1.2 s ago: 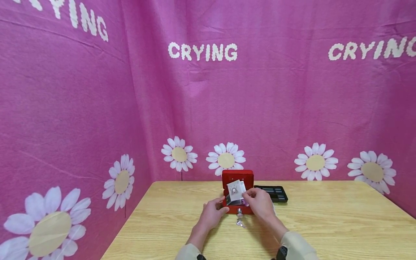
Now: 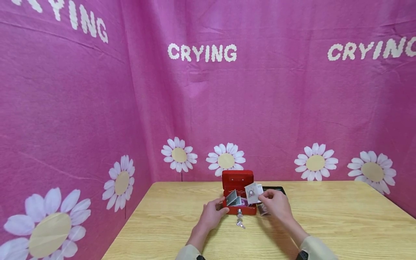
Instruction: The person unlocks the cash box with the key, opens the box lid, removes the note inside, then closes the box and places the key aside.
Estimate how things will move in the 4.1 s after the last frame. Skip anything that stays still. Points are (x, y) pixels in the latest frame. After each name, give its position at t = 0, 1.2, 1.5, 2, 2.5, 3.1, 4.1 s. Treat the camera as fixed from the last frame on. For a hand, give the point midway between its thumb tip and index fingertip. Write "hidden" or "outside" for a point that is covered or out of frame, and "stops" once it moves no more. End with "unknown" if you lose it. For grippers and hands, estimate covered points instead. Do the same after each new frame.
pale grey-white folded banknote: (254, 193) (269, 195) (273, 196) (278, 197) (281, 199) (284, 203) (287, 207)
right hand: (261, 195) (274, 196) (278, 196) (284, 197) (288, 198) (290, 200) (293, 203)

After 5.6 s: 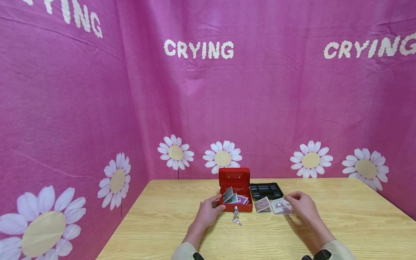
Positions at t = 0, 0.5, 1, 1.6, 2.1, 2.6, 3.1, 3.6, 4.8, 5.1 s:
right hand: (286, 194) (278, 193) (271, 193) (261, 193) (253, 194) (248, 195) (242, 194) (239, 194) (234, 192) (233, 193)

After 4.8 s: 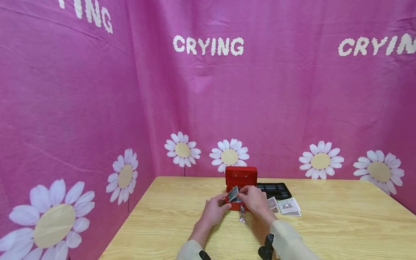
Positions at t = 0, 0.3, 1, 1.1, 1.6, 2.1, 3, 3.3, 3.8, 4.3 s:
green folded banknote: (234, 194) (234, 194) (233, 193) (232, 193) (235, 192) (242, 190) (246, 192) (253, 195) (261, 197) (265, 200)
right hand: (240, 191) (240, 192) (238, 191) (239, 191) (241, 191) (248, 189) (254, 194) (261, 196) (267, 196) (272, 198)

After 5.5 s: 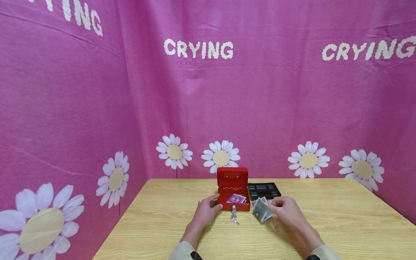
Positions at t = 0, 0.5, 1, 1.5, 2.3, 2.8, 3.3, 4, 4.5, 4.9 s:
green folded banknote: (262, 210) (262, 216) stops
right hand: (271, 206) (274, 211) (275, 215) (277, 212) (265, 202) (251, 197) (247, 197) stops

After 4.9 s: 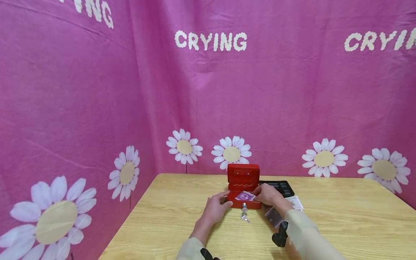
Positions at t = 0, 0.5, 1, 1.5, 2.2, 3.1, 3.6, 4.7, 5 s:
purple folded banknote: (245, 196) (244, 196) (238, 196) (236, 196) (239, 196) (249, 190) (263, 195) (291, 208) (300, 214)
right hand: (255, 195) (255, 195) (249, 191) (245, 193) (246, 188) (258, 181) (271, 183) (298, 193) (306, 196)

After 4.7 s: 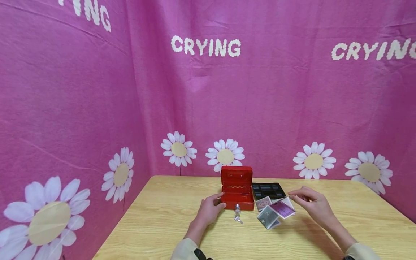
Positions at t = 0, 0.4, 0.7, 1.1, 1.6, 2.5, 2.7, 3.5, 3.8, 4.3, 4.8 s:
purple folded banknote: (282, 209) (291, 214) (297, 220) (298, 221) (293, 220) stops
right hand: (289, 193) (296, 197) (299, 201) (299, 202) (297, 202) (288, 194) (284, 191) (277, 188) stops

